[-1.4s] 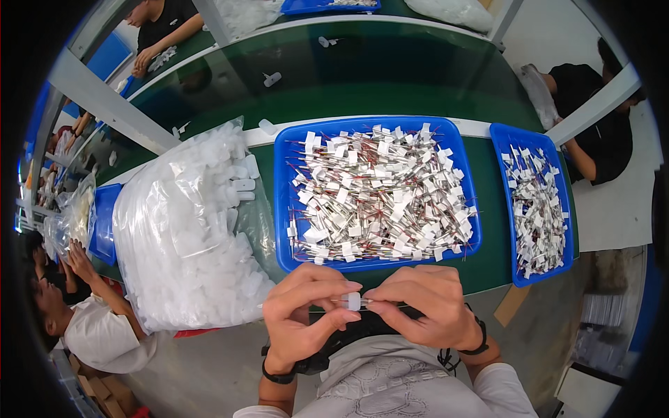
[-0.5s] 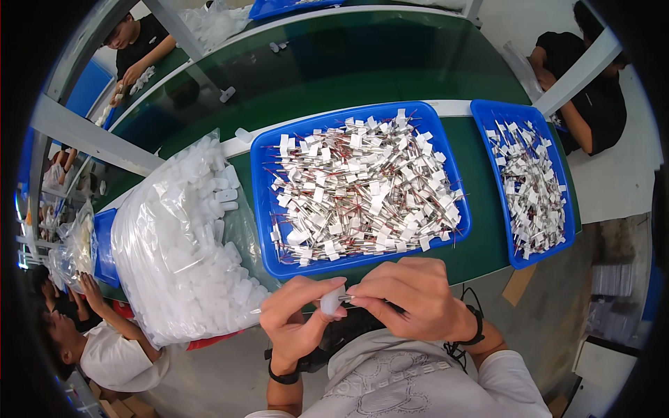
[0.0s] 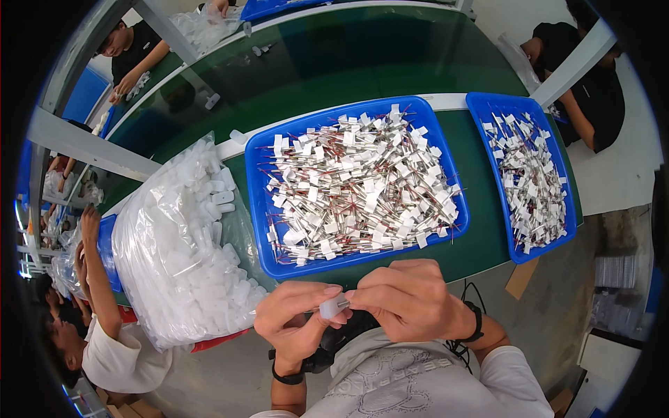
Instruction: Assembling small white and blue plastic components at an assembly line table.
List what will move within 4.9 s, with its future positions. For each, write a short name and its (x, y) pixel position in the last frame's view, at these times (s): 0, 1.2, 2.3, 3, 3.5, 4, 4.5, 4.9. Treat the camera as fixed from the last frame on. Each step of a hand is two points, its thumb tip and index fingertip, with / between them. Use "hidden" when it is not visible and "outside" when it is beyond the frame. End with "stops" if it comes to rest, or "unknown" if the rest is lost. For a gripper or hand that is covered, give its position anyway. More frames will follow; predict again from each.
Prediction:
translucent white plastic cap: (332, 307) (181, 105) stops
translucent white plastic cap: (237, 137) hidden (333, 283) (366, 285) (357, 285) (341, 302) (331, 303) (301, 291)
thin wired component with white tag: hidden hidden hidden (384, 263) (385, 266) (385, 275) (377, 287) (393, 276)
left hand: (336, 302)/(331, 288) (234, 146)/(242, 135) (337, 293)/(324, 268) (372, 292)/(368, 264) (363, 290)/(348, 262) (339, 304)/(334, 278) (324, 302)/(318, 277) (291, 288)/(291, 267)
right hand: (363, 299)/(357, 296) (414, 279)/(413, 260) (437, 206)/(442, 204) (404, 259)/(410, 258) (403, 265)/(407, 262) (405, 267)/(409, 264) (395, 286)/(385, 268) (398, 272)/(397, 274)

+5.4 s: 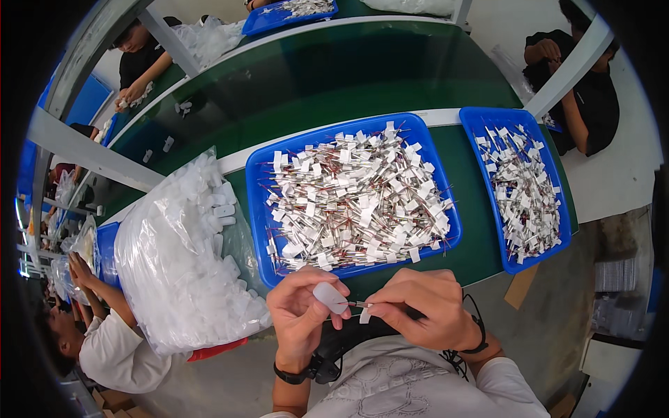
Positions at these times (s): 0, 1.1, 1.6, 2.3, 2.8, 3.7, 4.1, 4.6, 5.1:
translucent white plastic cap: (330, 298) (352, 298) (367, 304) (356, 308) (371, 304) (375, 302) (355, 314) outside outside
thin wired component with white tag: (361, 306) (373, 299) (384, 297) (364, 308) hidden hidden (368, 324) hidden hidden
left hand: (320, 306)/(328, 274) (364, 309)/(348, 283) (369, 308)/(367, 286) (355, 310)/(347, 295) (368, 303)/(371, 292) (373, 306)/(371, 290) (356, 321)/(357, 296) (248, 150)/(206, 126) (261, 271)/(250, 256)
right hand: (373, 308)/(376, 300) (374, 305)/(375, 292) (382, 295)/(379, 287) (375, 304)/(372, 300) (386, 298)/(386, 296) (387, 297)/(388, 295) (410, 285)/(409, 259) (439, 278)/(437, 269) (529, 261)/(514, 273)

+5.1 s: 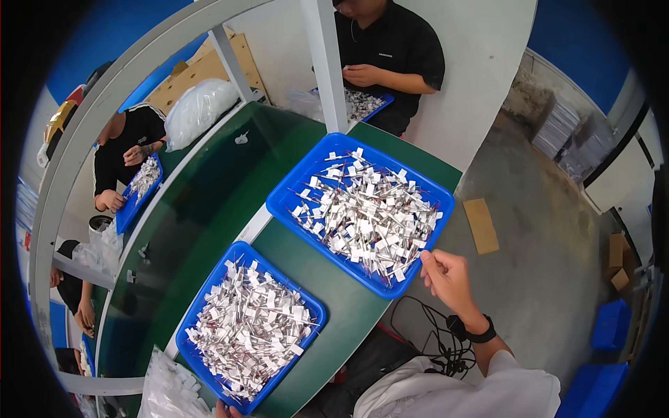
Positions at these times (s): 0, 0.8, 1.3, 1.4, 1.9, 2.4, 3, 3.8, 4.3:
blue tray heaped with wired components: (251, 326) (251, 324) (252, 314) (252, 309) (269, 287) (306, 221) (306, 221) (306, 221) (302, 230)
blue tray partly filled with wired components: (362, 214) (365, 222) (386, 219) (383, 217) (340, 228) (287, 294) (260, 368) stops
left hand: (234, 408)/(224, 402) (220, 394)/(211, 388) (231, 383)/(223, 374) (230, 377)/(223, 369) (261, 321)/(254, 312) (197, 354)/(199, 343) outside outside outside
right hand: (423, 256)/(421, 274) (434, 252)/(426, 259) (463, 258)/(451, 250) (465, 258)/(454, 248) (450, 261)/(434, 251) (382, 294)/(367, 289) (310, 328)/(312, 335) (342, 275)/(341, 279) (334, 260)/(333, 261)

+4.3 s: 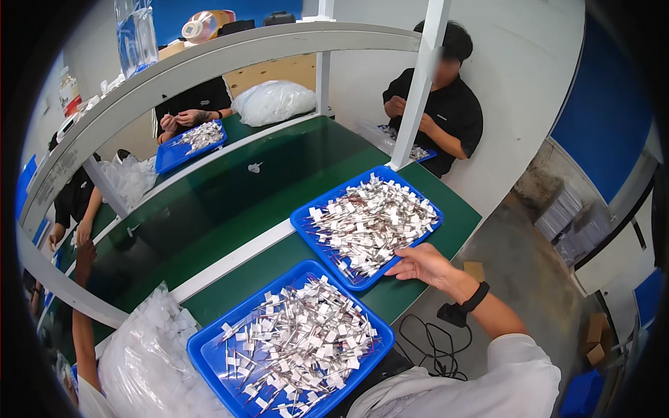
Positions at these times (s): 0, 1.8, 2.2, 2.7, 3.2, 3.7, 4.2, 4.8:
blue tray partly filled with wired components: (291, 345) (285, 317) stops
translucent white plastic cap: hidden hidden hidden hidden (305, 395) (295, 395) (282, 398) (292, 398)
left hand: outside/(249, 416) (254, 382)/(230, 379) (176, 348)/(177, 337) (169, 337)/(167, 332) (298, 400)/(287, 395) (290, 394)/(286, 384) (276, 399)/(281, 387) (288, 395)/(291, 382)
right hand: (397, 250)/(390, 256) (412, 301)/(417, 309) (390, 367)/(380, 368) (377, 373)/(369, 372) (334, 377)/(323, 376) (308, 390)/(305, 394) (352, 338)/(347, 350) outside

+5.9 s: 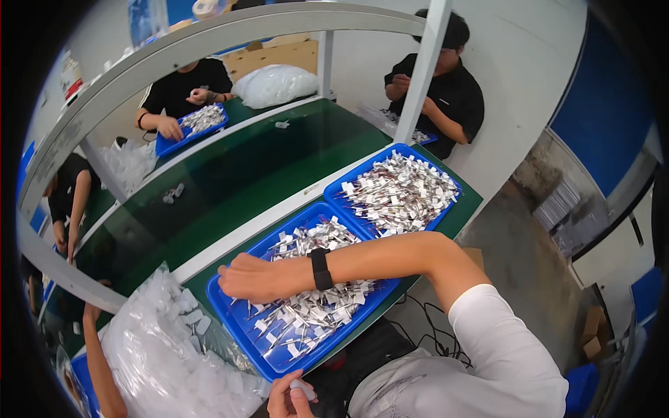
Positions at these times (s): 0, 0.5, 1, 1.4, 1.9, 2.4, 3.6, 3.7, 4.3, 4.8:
translucent white plastic cap: (303, 390) (284, 371) (287, 362) hidden hidden hidden (284, 356) (290, 343) (299, 343) (316, 340)
thin wired component with white tag: hidden (307, 280) (317, 322) (314, 347) (324, 344) (353, 320) (337, 286) (346, 314) (326, 338) (327, 334)
left hand: (297, 384)/(297, 374) (292, 362)/(291, 355) (305, 342)/(302, 339) (300, 353)/(296, 351) (223, 402)/(237, 389) (281, 364)/(265, 346) (284, 354)/(281, 347) (284, 344)/(286, 333) (291, 344)/(297, 334) (315, 344)/(309, 332)
right hand: (243, 291)/(234, 286) (319, 293)/(324, 284) (332, 328)/(329, 315) (327, 347)/(325, 337) (332, 339)/(330, 339) (358, 318)/(358, 317) (346, 292)/(344, 287) (352, 311)/(348, 304) (339, 334)/(335, 326) (337, 333)/(332, 326)

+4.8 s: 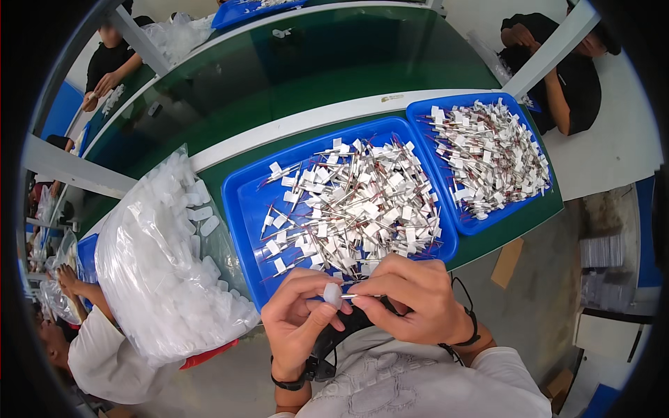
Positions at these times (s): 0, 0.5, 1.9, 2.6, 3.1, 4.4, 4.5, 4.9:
translucent white plastic cap: (332, 296) (342, 301) (338, 307) hidden hidden (298, 276) (262, 184) (267, 71)
thin wired component with white tag: (348, 297) (355, 300) (350, 303) hidden hidden (307, 296) (273, 207) (263, 75)
left hand: (329, 302)/(328, 280) (347, 304)/(337, 283) (346, 318)/(357, 313) (331, 340)/(351, 318) (337, 321)/(332, 299) (299, 298)/(297, 274) (261, 188)/(257, 176) (205, 197)/(201, 191)
right hand: (360, 298)/(358, 291) (365, 295)/(360, 288) (374, 311)/(375, 305) (361, 323)/(357, 324) (357, 318)/(357, 314) (419, 299)/(414, 272) (421, 300)/(416, 280) (425, 292)/(424, 283)

